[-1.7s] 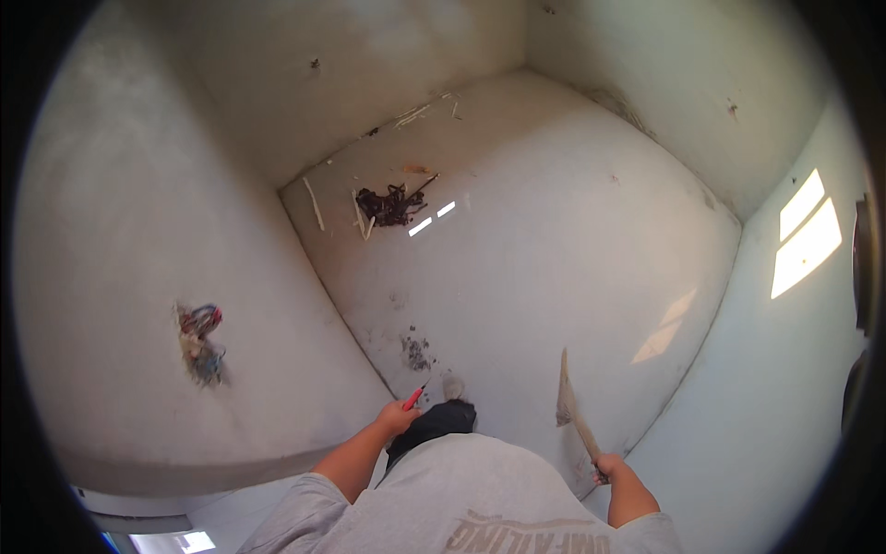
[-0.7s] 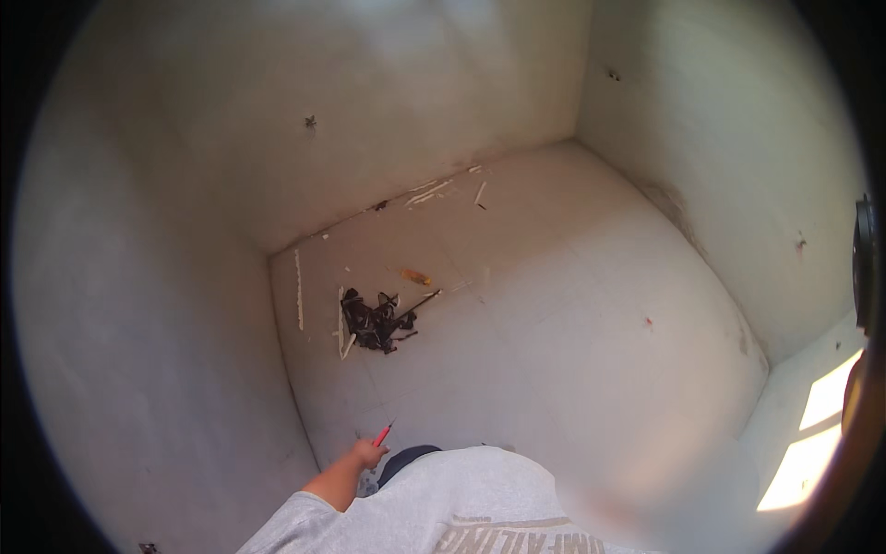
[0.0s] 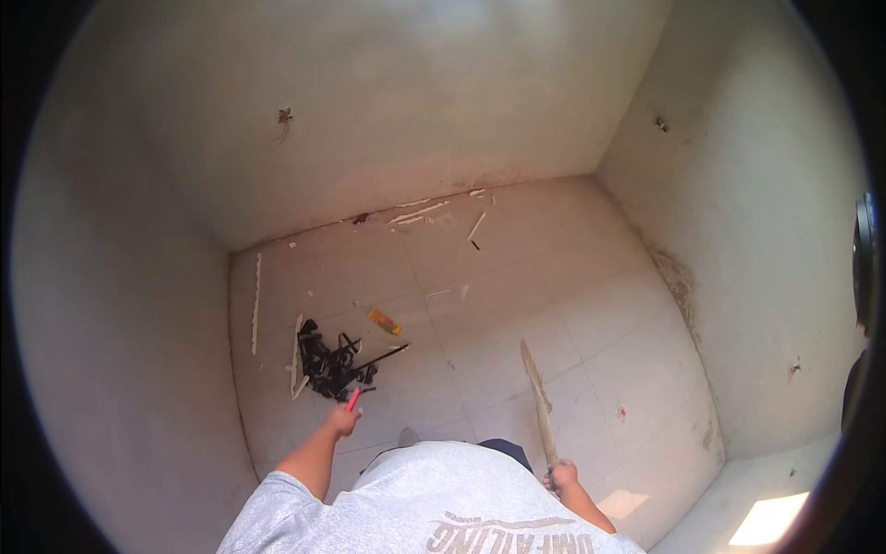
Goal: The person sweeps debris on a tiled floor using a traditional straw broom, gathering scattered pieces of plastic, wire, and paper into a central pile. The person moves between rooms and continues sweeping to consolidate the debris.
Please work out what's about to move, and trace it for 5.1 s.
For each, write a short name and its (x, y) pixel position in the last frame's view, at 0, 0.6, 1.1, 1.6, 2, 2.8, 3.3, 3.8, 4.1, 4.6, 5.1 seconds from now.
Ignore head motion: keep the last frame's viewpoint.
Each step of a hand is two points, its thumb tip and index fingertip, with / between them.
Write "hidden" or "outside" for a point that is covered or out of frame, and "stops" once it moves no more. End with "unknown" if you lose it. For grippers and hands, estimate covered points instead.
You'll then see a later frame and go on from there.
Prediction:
straw broom: (540, 404) (542, 300) (530, 225) (511, 175) (467, 187) (435, 207) (375, 286) (419, 183) (416, 194) (396, 194) (357, 196)
red-handled screwdriver: (353, 399) (383, 401) (367, 324) (401, 351) (431, 287) (448, 317) (397, 387) (421, 381) (397, 315) (390, 293) (405, 315)
left hand: (361, 412)/(352, 420) (396, 407)/(393, 416) (382, 329)/(381, 335) (415, 357)/(415, 359) (447, 287)/(446, 292) (461, 312)/(466, 321) (412, 378)/(417, 384) (437, 373)/(444, 377) (412, 309)/(417, 312) (402, 285)/(407, 290) (418, 304)/(425, 308)
right hand: (551, 465)/(552, 463) (570, 329)/(569, 332) (548, 245)/(546, 248) (518, 189)/(517, 192) (471, 211)/(473, 214) (464, 225)/(464, 230) (432, 273)/(428, 275) (445, 192)/(444, 195) (447, 200)/(448, 203) (414, 211)/(414, 213) (382, 204)/(383, 207)

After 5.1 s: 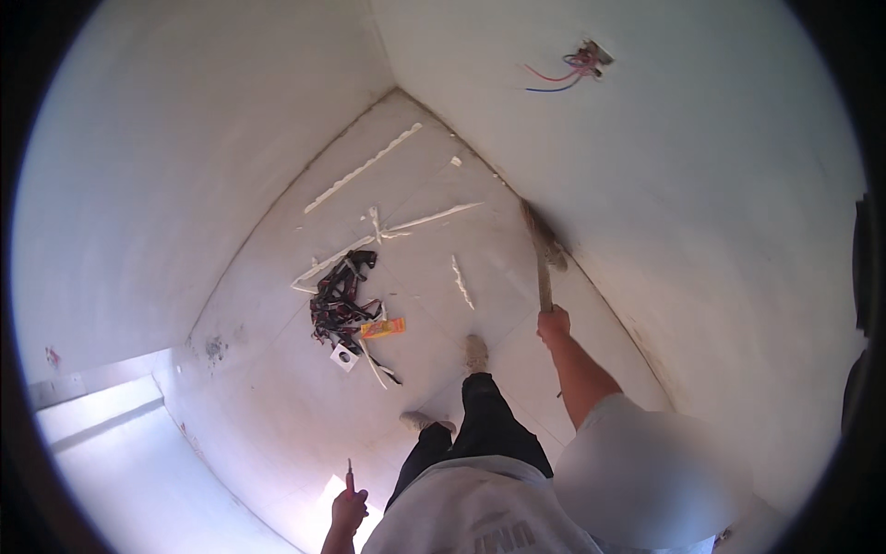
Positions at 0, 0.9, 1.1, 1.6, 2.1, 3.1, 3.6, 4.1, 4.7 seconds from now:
straw broom: (543, 260) (254, 383) (286, 313) (424, 148) (399, 141) (238, 346) (299, 251) (219, 290) (226, 398)
red-handled screwdriver: (350, 481) (317, 518) (333, 513) (320, 453) (291, 411) (320, 515) (304, 502) (257, 479) (313, 523)
left hand: (365, 493)/(363, 500) (330, 522)/(332, 527) (347, 518)/(348, 521) (332, 465)/(330, 455) (302, 417)/(303, 426) (330, 514)/(335, 518) (312, 504)/(315, 510) (262, 480)/(268, 488) (316, 523)/(325, 529)
right hand: (542, 315)/(540, 316) (310, 401)/(309, 388) (367, 366)/(369, 350) (443, 188)/(447, 197) (419, 176)/(421, 180) (283, 353)/(285, 344) (324, 282)/(332, 288) (254, 322)/(253, 309) (252, 424)/(256, 421)

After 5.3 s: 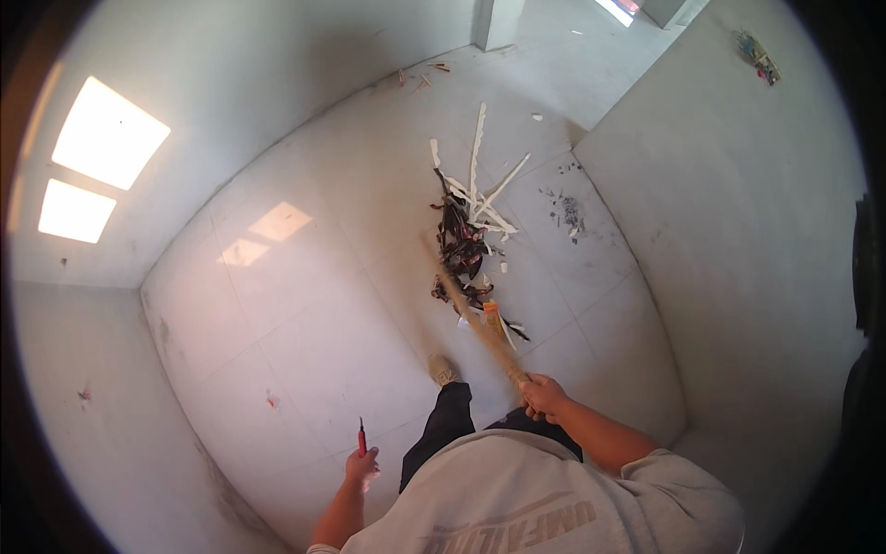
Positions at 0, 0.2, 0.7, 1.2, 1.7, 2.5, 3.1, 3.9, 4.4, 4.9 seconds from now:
straw broom: (468, 312) (459, 359) (489, 273) (536, 86) (498, 119) (518, 71) (574, 22) (590, 192) (594, 178) (574, 109)
red-handled screwdriver: (361, 440) (370, 445) (385, 426) (458, 327) (416, 288) (435, 91) (463, 22) (513, 11) (499, 23) (493, 6)
tangled clump of black tape: (461, 252) (461, 252) (460, 240) (515, 97) (549, 53) (549, 53) (572, 28) (563, 40) stops
orange-yellow wrapper: (493, 317) (493, 317) (493, 317) (493, 317) (493, 317) (493, 317) (606, 9) (610, 63) stops
left hand: (375, 449)/(372, 456) (384, 453)/(382, 460) (404, 428)/(407, 438) (482, 334)/(480, 346) (434, 301)/(429, 311) (443, 95)/(439, 100) (470, 25)/(462, 29) (508, 14)/(502, 12) (495, 23)/(486, 20) (488, 9)/(481, 6)
right hand: (521, 383)/(519, 380) (521, 383)/(520, 387) (541, 269)/(543, 272) (564, 113)/(568, 117) (545, 150)/(543, 155) (551, 81)/(552, 85) (580, 44)/(584, 52) (550, 180)/(545, 182) (560, 167)/(555, 166) (537, 103)/(537, 111)

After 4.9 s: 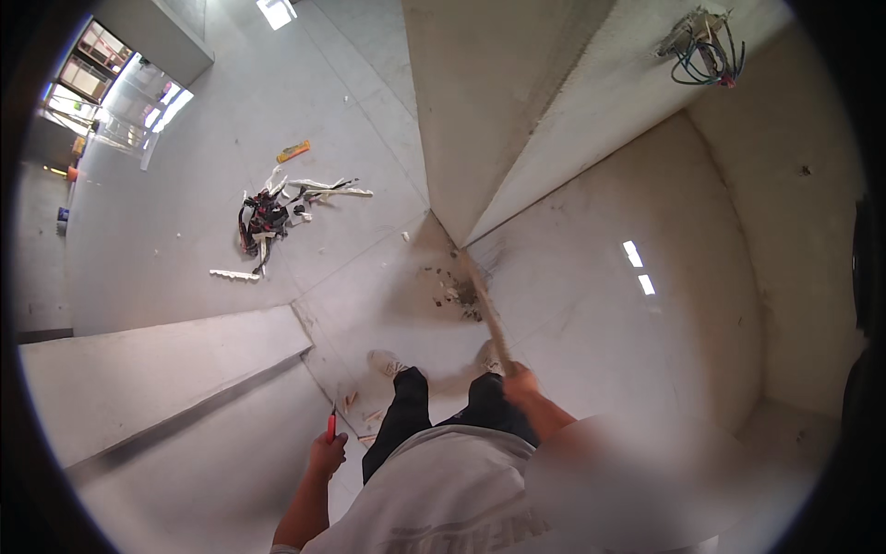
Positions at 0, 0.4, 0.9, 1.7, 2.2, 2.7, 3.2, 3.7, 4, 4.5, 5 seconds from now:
straw broom: (486, 305) (513, 326) (307, 270) (332, 236) (376, 164) (413, 104) (412, 108) (403, 96) (367, 123) (211, 189) (245, 134)
red-handled screwdriver: (331, 425) (337, 426) (299, 448) (307, 438) (274, 375) (233, 321) (237, 294) (229, 236) (226, 260) (199, 271) (218, 283)
tangled clump of black tape: (264, 217) (264, 217) (264, 217) (264, 217) (264, 217) (264, 217) (264, 217) (264, 217) (264, 217) (233, 240) (197, 264)
crumpled white scrap: (440, 182) (440, 182) (440, 182) (440, 182) (432, 181) (355, 167) (355, 167) (355, 167) (355, 167) hidden hidden
left hand: (345, 435)/(342, 444) (349, 438)/(346, 446) (311, 455)/(313, 463) (319, 441)/(322, 449) (286, 378)/(287, 388) (242, 326)/(242, 335) (244, 298)/(242, 307) (238, 236)/(237, 246) (231, 261)/(230, 271) (205, 267)/(207, 278) (225, 280)/(225, 288)
right hand: (509, 376)/(509, 368) (493, 372)/(494, 370) (330, 313)/(332, 312) (362, 283)/(365, 281) (382, 204)/(387, 204) (402, 149)/(409, 147) (403, 143)/(405, 146) (412, 136)/(418, 129) (359, 169)/(365, 166) (213, 219)/(218, 219) (290, 146)/(291, 131)

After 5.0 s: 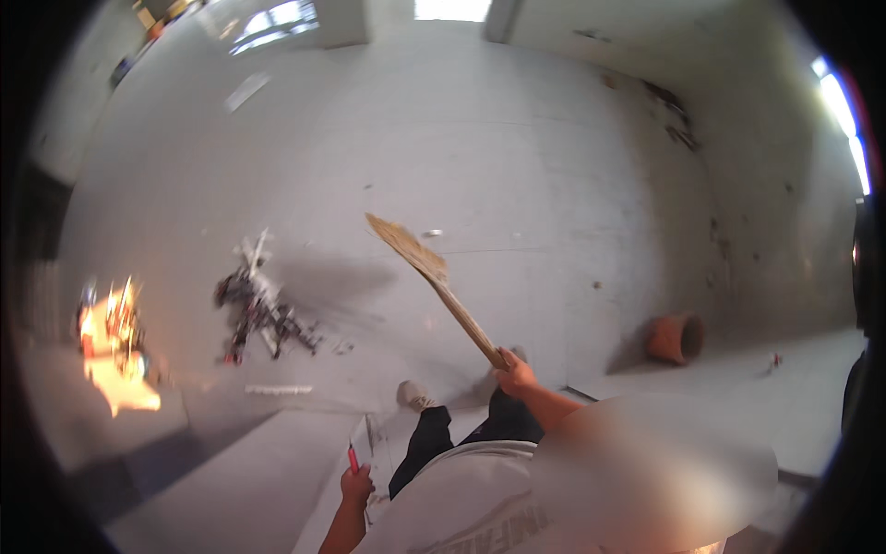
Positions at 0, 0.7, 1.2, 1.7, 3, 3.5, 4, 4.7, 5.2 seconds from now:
straw broom: (435, 280) (555, 275) (639, 238) (690, 296) (751, 267) (750, 258) (725, 178) (729, 158) (724, 161)
red-handled screwdriver: (353, 458) (495, 307) (477, 240) (593, 127) (727, 137) (721, 151) (707, 133) (683, 122) (703, 107)
bent black tape strip: hidden (714, 242) (714, 242) (714, 242) (714, 242) (714, 242) (686, 182) (631, 130) (631, 130)
tapered white foam strip: hidden (721, 264) (721, 264) (721, 264) (721, 264) (721, 264) (685, 166) (612, 87) (612, 87)
left hand: (367, 463)/(366, 471) (504, 322)/(495, 330) (486, 253)/(471, 253) (595, 140)/(590, 143) (727, 146)/(725, 144) (723, 159)/(723, 157) (711, 139)/(710, 139) (688, 129)/(687, 131) (708, 112)/(708, 112)
right hand: (500, 369)/(504, 343) (575, 331)/(569, 324) (653, 295)/(648, 295) (672, 305)/(669, 307) (748, 277)/(746, 283) (745, 259)/(744, 263) (723, 182)/(721, 188) (730, 168)/(728, 171) (718, 160)/(717, 161)

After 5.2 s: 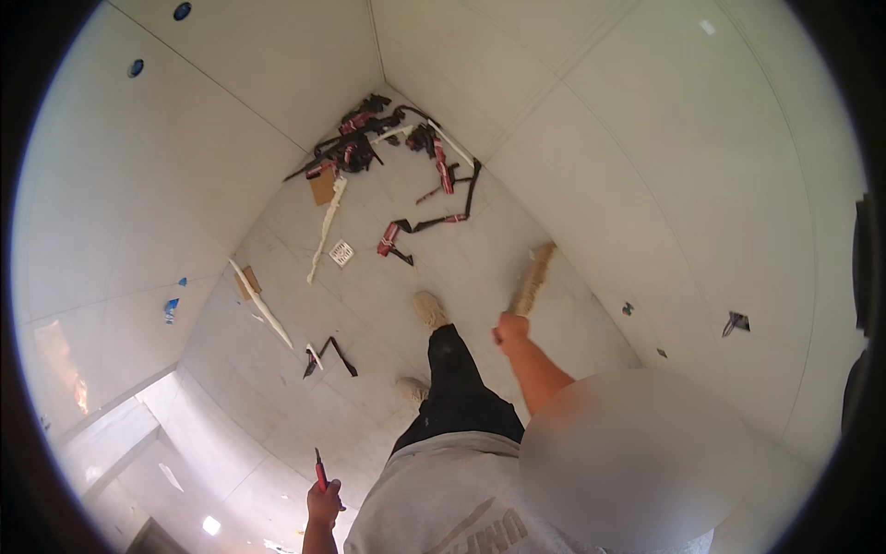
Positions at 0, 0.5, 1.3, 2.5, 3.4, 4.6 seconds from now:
straw broom: (532, 281) (408, 218) (401, 131) (290, 343) (224, 387) (225, 517)
red-handled screwdriver: (321, 472) (324, 471) (346, 471) (371, 513) (390, 530) outside
tangle of black and red tape strips: (371, 138) (371, 138) (371, 138) (371, 138) (371, 138) (223, 541)
brown cardboard piece: (324, 186) (324, 186) (324, 186) (324, 186) (324, 186) (230, 486)
left hand: (336, 483)/(336, 489) (344, 478)/(345, 486) (363, 483)/(367, 485) (382, 512)/(389, 517) (396, 526)/(402, 530) (344, 553)/outside
right hand: (502, 318)/(500, 321) (465, 290)/(468, 271) (442, 178)/(443, 169) (355, 383)/(352, 366) (271, 383)/(263, 368) (235, 507)/(234, 504)

